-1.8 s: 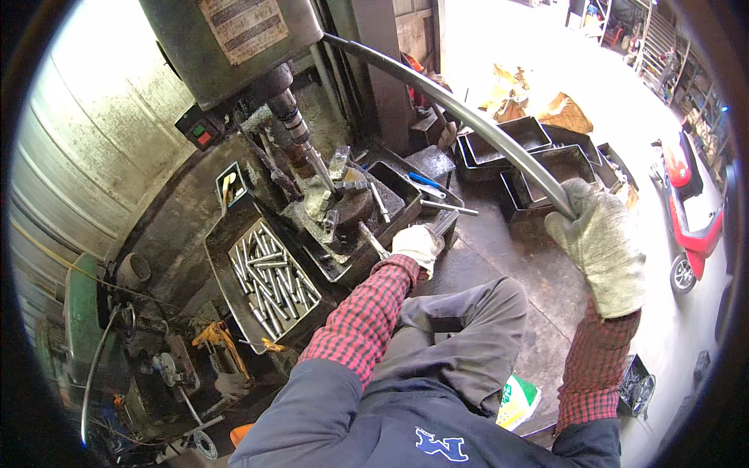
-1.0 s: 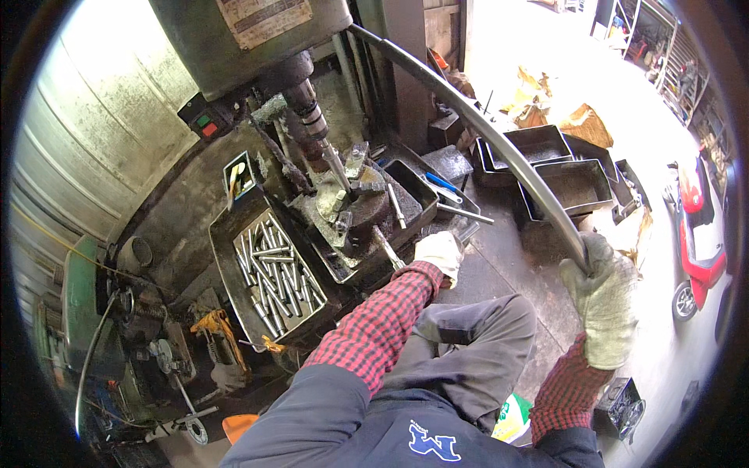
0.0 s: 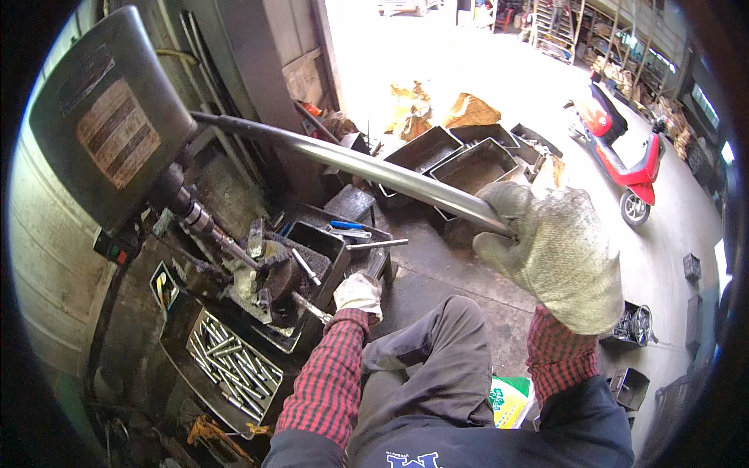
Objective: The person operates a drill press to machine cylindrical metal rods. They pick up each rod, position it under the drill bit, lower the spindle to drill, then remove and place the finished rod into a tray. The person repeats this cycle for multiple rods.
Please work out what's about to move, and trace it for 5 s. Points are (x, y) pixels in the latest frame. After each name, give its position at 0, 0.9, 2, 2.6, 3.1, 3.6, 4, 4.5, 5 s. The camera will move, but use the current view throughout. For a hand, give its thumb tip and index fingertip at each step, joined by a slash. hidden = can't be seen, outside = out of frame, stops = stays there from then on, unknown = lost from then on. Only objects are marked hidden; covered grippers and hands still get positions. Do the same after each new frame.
long steel drill press feed lever: (357, 164) (373, 143) (401, 73) (407, 46) (410, 27) (411, 29) (374, 119) (340, 180) (353, 171)
left hand: (374, 283)/(367, 286) (373, 280)/(366, 282) (375, 282)/(373, 282) (374, 282)/(372, 283) (373, 278)/(372, 281) (397, 239)/(392, 247) (276, 356)/(290, 362) (385, 249)/(385, 245) (381, 240)/(381, 243)
right hand: (487, 245)/(489, 202) (521, 208)/(521, 173) (571, 133)/(572, 86) (574, 115)/(568, 72) (574, 120)/(569, 80) (564, 156)/(567, 116) (529, 223)/(537, 185) (467, 263)/(471, 238) (472, 251)/(477, 223)

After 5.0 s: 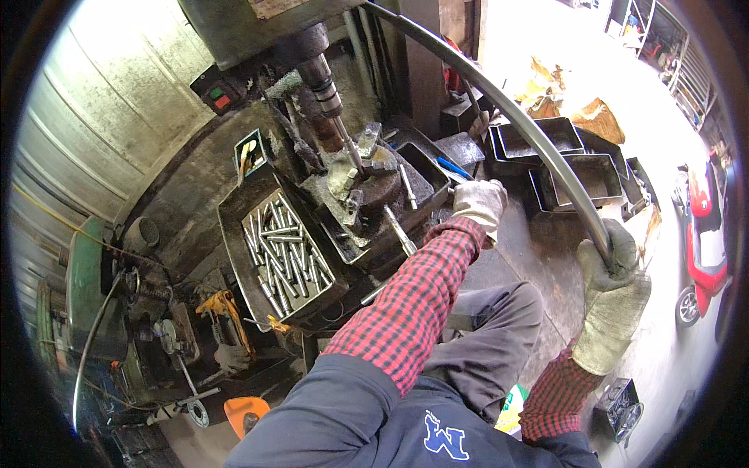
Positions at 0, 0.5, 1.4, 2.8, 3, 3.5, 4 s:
long steel drill press feed lever: (513, 111) (527, 108) (547, 92) (590, 60) (589, 49) (601, 36) (614, 31)
left hand: (491, 195)/(488, 198) (486, 212)/(487, 198) (490, 206)/(488, 195) (493, 200)/(489, 196) stops
right hand: (587, 245)/(603, 221) (603, 243)/(618, 218) (634, 232)/(650, 206) (694, 195)/(706, 158) (699, 197)/(708, 164) (702, 222)/(709, 199) (706, 234)/(707, 216)

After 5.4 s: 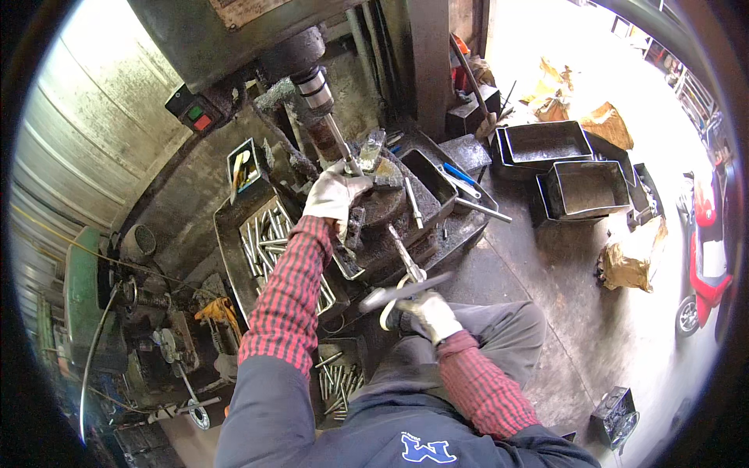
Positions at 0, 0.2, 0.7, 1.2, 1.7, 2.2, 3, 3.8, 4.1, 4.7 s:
steel T-handle chuck key: (414, 285) (404, 258) (419, 277) (431, 273) (433, 273) (433, 277) (418, 284) (415, 280) (419, 286) (424, 284)
cylindrical metal rod: (355, 168) (352, 168) (347, 169) (223, 335) hidden hidden hidden hidden hidden hidden
cylindrical metal rod: hidden hidden hidden hidden hidden hidden (338, 168) (356, 168) stops
left hand: (367, 182)/(365, 162) (363, 181)/(364, 171) (347, 168)/(345, 161) (233, 332)/(221, 311) (312, 406)/(291, 395) (323, 300)/(320, 295) (333, 174)/(331, 164) (368, 178)/(363, 172) (369, 177)/(366, 167) (354, 168)/(363, 168)
right hand: (392, 307)/(397, 284) (405, 320)/(394, 287) (415, 304)/(415, 265) (384, 306)/(389, 301) (381, 316)/(387, 302) (382, 307)/(386, 304) (435, 278)/(435, 251) (385, 329)/(378, 294) (428, 274)/(427, 259) (398, 277)/(391, 276)

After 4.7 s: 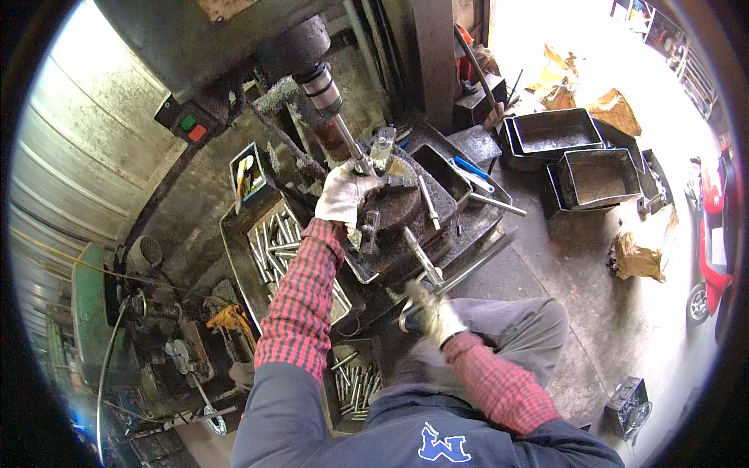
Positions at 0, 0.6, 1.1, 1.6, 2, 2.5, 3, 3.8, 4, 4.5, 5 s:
steel T-handle chuck key: (442, 287) (406, 244) (413, 297) (442, 280) (439, 283) stops
small wooden-handled oil brush: (241, 183) (241, 183) (241, 183) (241, 183) (241, 183) (241, 183) (241, 173) (236, 184) (238, 199) (337, 173) (252, 171)
left hand: (365, 168)/(374, 168) (360, 199)/(345, 186) (458, 287)/(450, 265) (440, 294)/(434, 278) (435, 304)/(427, 301) (252, 205)/(220, 204) (241, 189)/(234, 182) (222, 193)/(223, 188) (225, 206)/(225, 202) (310, 199)/(308, 186) (249, 196)/(245, 186)
right hand: (416, 281)/(408, 280) (411, 305)/(411, 275) (416, 266)/(401, 237) (464, 213)/(467, 211) (471, 216)/(474, 215) (469, 216)/(471, 213) (461, 213)/(470, 212) (462, 209)/(470, 213) (460, 209)/(470, 210) (468, 223)/(471, 215) (466, 213)/(469, 213)

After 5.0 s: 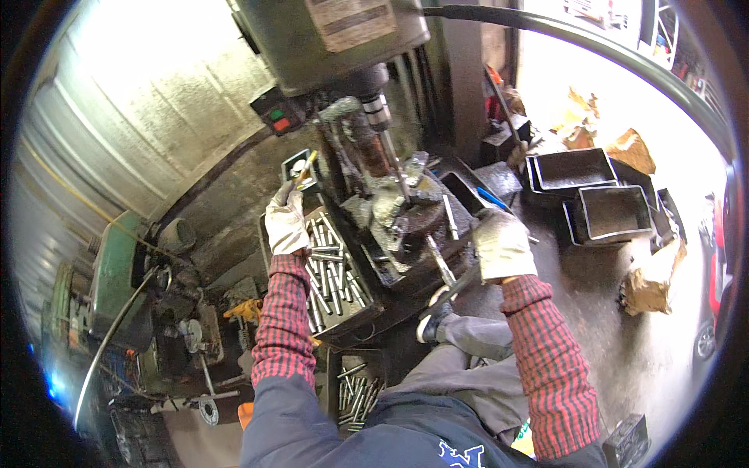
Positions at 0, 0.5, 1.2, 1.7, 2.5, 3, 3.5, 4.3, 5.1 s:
long steel drill press feed lever: (603, 47) (603, 47) (641, 68) (622, 87) (613, 111) (622, 140) (599, 139) (578, 143) (568, 145)
steel T-handle chuck key: (453, 287) (453, 288) (439, 261) (442, 265) stops
small wooden-handled oil brush: (304, 171) (291, 180) stops
left hand: (299, 191)/(295, 183) (326, 202)/(291, 184) (549, 233)/(532, 219) (552, 229)/(536, 211) (550, 228)/(535, 213) (550, 228)/(536, 211) (555, 229)/(539, 207) stops

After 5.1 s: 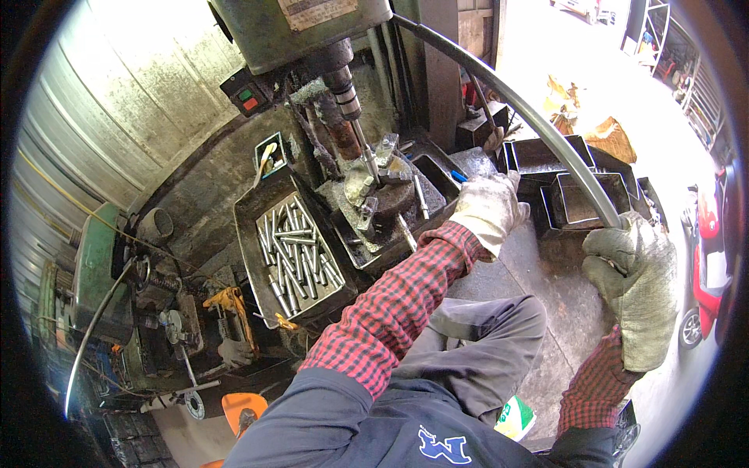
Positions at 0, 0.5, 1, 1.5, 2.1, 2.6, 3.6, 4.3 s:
long steel drill press feed lever: (521, 105) (506, 106) (512, 123) (505, 126) (492, 132) (482, 131) (488, 130) (495, 135)
steel T-handle chuck key: (413, 246) (413, 245) (415, 249) (418, 254) (420, 251) (420, 249) (415, 243) (407, 225)
left hand: (523, 210)/(510, 183) (524, 209)/(508, 185) (490, 208)/(479, 206) (489, 214)/(484, 210) (491, 212)/(487, 209) (490, 213)/(489, 215) (485, 207)/(474, 216) (462, 227)/(463, 221)
right hand: (585, 271)/(595, 243) (582, 273)/(585, 207) (582, 257)/(591, 217) (575, 263)/(583, 223) (565, 273)/(575, 234) (548, 267)/(563, 234) (550, 265)/(561, 233) (552, 260)/(566, 225)

